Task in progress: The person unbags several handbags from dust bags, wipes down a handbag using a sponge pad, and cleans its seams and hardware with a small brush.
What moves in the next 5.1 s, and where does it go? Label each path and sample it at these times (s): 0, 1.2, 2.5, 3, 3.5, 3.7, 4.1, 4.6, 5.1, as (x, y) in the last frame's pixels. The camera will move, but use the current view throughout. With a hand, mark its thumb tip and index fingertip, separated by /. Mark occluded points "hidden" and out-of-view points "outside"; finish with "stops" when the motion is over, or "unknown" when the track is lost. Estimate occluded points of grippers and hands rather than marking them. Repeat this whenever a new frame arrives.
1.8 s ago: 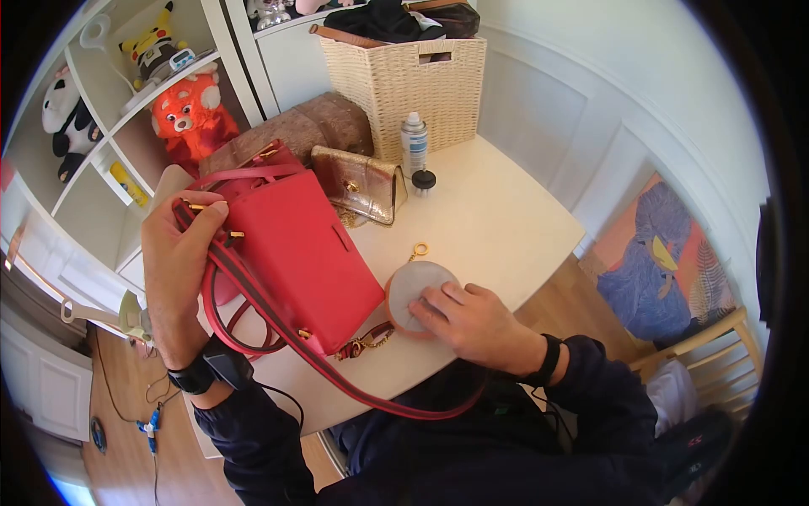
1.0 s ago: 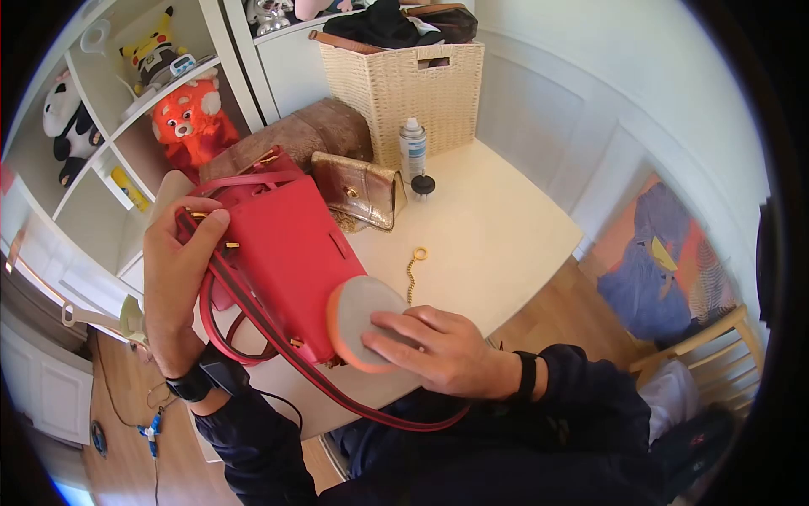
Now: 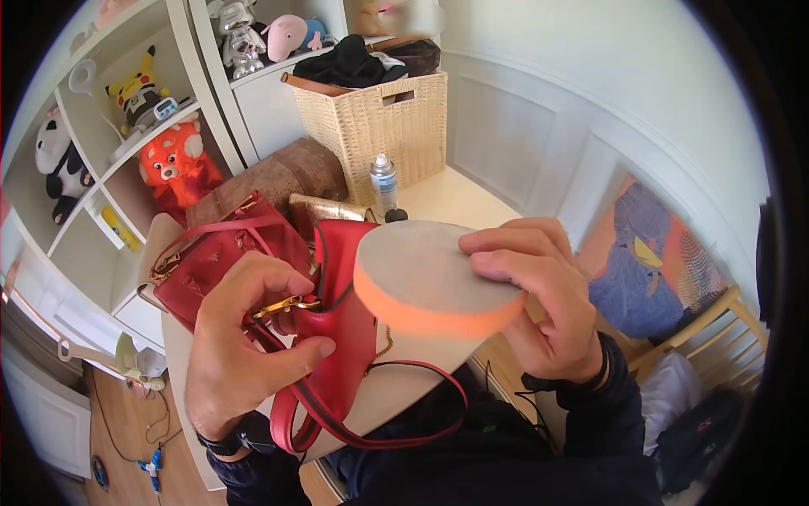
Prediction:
red flap handbag with gold V clasp: (339, 323) (348, 301) (328, 324) (321, 285) (335, 285) (338, 283) (311, 282) (302, 333) (287, 335)
round orange and gray sponge pad: (436, 278) (392, 213) (381, 241) (374, 286) (398, 374) (445, 232) (498, 257) (433, 246) (364, 335)
left hand: (328, 353)/(302, 294) (345, 375)/(323, 318) (321, 282)/(300, 225) (302, 256)/(294, 243) (293, 250)/(299, 238) (292, 251)/(299, 238) (248, 244)/(259, 231) (234, 283)/(265, 241) (256, 267)/(259, 231)
right hand: (491, 296)/(480, 263) (436, 197)/(413, 193) (419, 280)/(399, 256) (404, 326)/(385, 309) (444, 366)/(414, 354) (479, 261)/(450, 232) (517, 246)/(516, 246) (471, 260)/(464, 237) (404, 333)/(384, 322)

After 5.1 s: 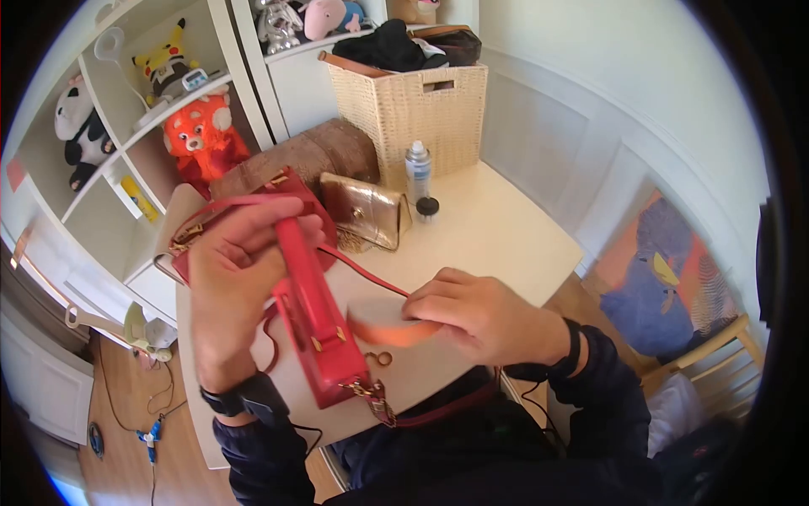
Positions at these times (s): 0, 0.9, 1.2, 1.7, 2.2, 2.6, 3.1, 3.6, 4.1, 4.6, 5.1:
red flap handbag with gold V clasp: (316, 316) (301, 313) (297, 288) (314, 306) (304, 274) (294, 266) (295, 290) (300, 290) (303, 289) (311, 289) (316, 285)
round orange and gray sponge pad: (394, 323) (456, 254) (426, 241) (360, 249) (336, 327) (325, 315) (348, 261) (368, 280) (373, 323) (420, 276) (417, 280)
left hand: (290, 242)/(295, 205) (233, 232)/(224, 218) (257, 225)/(243, 201) (302, 215)/(287, 191) (278, 219)/(268, 195) (271, 217)/(260, 197) (267, 215)/(257, 199) (269, 215)/(258, 198) (270, 215)/(263, 203) (287, 274)/(251, 238) (296, 302)/(286, 258)
right hand: (434, 324)/(417, 311) (501, 273)/(490, 245) (472, 262)/(459, 234) (398, 275)/(379, 247) (386, 337)/(359, 319) (368, 346)/(340, 328) (386, 285)/(364, 263) (401, 305)/(382, 284) (404, 317)/(388, 298) (448, 254)/(431, 251) (443, 259)/(427, 255)

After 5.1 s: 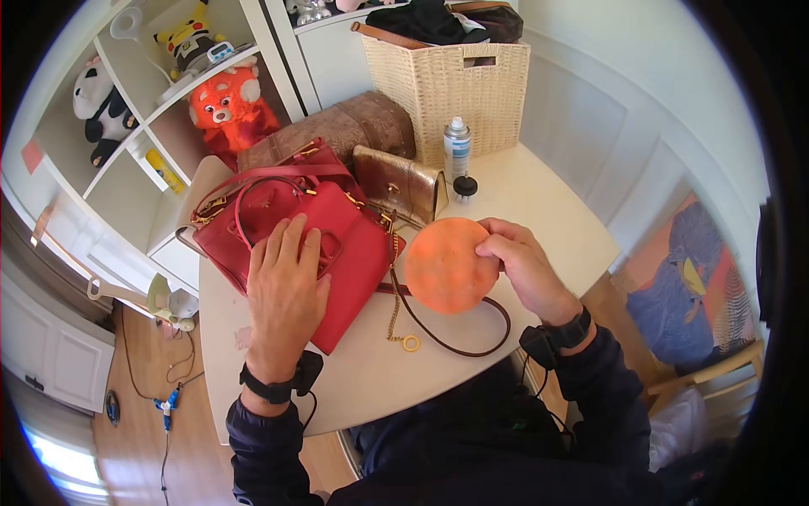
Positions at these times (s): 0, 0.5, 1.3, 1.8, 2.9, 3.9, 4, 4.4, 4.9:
red flap handbag with gold V clasp: (344, 263) (333, 269) (359, 305) stops
round orange and gray sponge pad: (451, 264) (442, 276) (491, 251) stops
left hand: (322, 280)/(314, 234) (311, 276)/(301, 238) (330, 299)/(321, 268) (330, 316)/(319, 278) (322, 325)/(336, 289) (312, 295)/(331, 275) (319, 302)/(336, 279) (325, 301)/(326, 278) (313, 290)/(326, 266)
right hand: (480, 244)/(464, 238) (470, 256)/(450, 249) (509, 231)/(496, 227) (511, 229)/(497, 223) (510, 234)/(499, 227) stops

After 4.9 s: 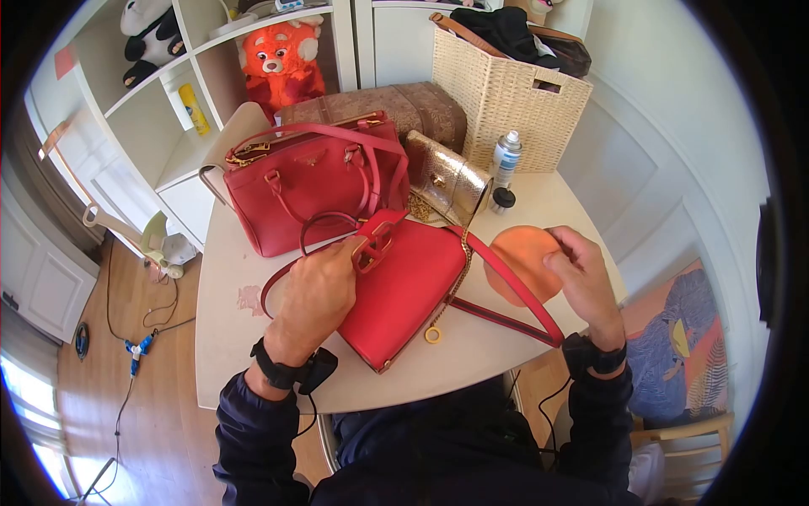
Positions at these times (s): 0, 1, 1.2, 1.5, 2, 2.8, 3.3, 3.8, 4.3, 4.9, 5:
red flap handbag with gold V clasp: (394, 287) (378, 300) (372, 299) (364, 287) (368, 229) (392, 231) (384, 236) (400, 242) stops
round orange and gray sponge pad: (523, 266) (520, 280) (520, 280) (520, 280) (520, 280) (520, 280) (511, 277) (521, 280) (474, 271) (476, 277) (459, 298)
left hand: (346, 263)/(364, 241) (360, 273)/(357, 266) (345, 254)/(345, 246) (317, 227)/(317, 225) (264, 182)/(282, 170) (332, 165)/(336, 157) (307, 167)/(312, 157) (347, 175)/(366, 156) (341, 192)/(372, 182) (351, 193)/(379, 182) unknown
right hand: (548, 258)/(538, 246) (387, 289)/(374, 256) (388, 288)/(383, 271) (394, 291)/(391, 281) (427, 293)/(425, 282) (477, 305)/(483, 272) (511, 290)/(526, 260) (526, 273)/(541, 247) (495, 255)/(491, 230) (495, 260)/(493, 234) (484, 282)/(479, 255)

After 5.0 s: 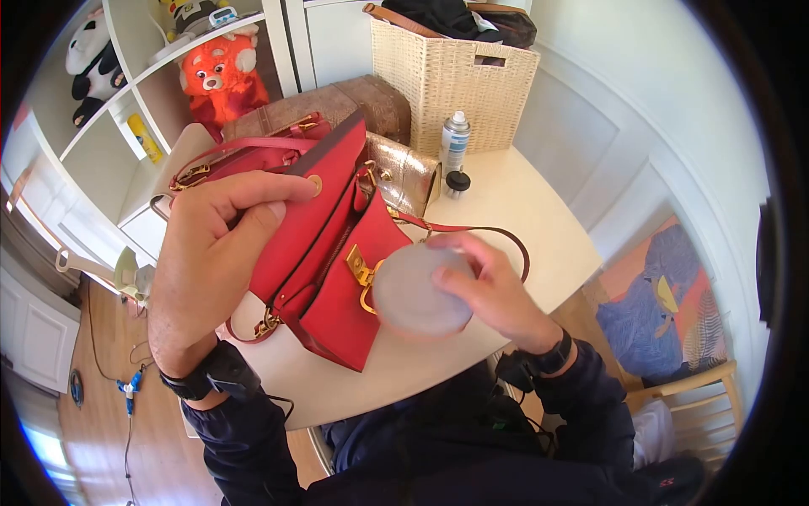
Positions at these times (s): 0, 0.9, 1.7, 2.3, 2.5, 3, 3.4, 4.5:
round orange and gray sponge pad: (422, 291) (406, 263) (370, 276) (335, 359) (364, 336) (408, 301) (411, 220) (402, 214)
right hand: (442, 272)/(434, 245) (421, 255)/(429, 216) (379, 310)/(359, 257) (359, 391)/(316, 371) (388, 358)/(359, 322) (414, 341)/(427, 296) (434, 212)/(435, 181) (423, 202)/(414, 172)

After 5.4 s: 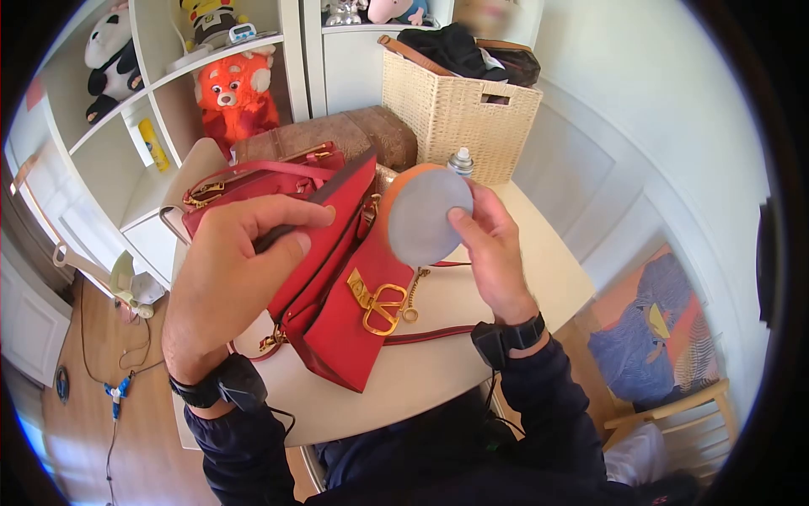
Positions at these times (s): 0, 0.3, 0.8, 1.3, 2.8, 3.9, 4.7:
red flap handbag with gold V clasp: (339, 278) (343, 285) (322, 307) (284, 338) (248, 359) (300, 310) (307, 307)
round orange and gray sponge pad: (427, 215) (401, 197) (354, 246) (329, 296) (323, 267) (419, 199) (419, 232)
left hand: (294, 241)/(316, 221) (294, 255)/(313, 232) (273, 241)/(290, 217) (272, 254)/(303, 236) (218, 256)/(302, 227) (261, 253)/(288, 208) (264, 257)/(296, 212)
right hand: (453, 210)/(453, 179) (420, 187)/(424, 154) (398, 240)/(388, 203) (385, 279)/(349, 260) (350, 251)/(357, 205) (450, 200)/(471, 160) (451, 228)/(455, 197)

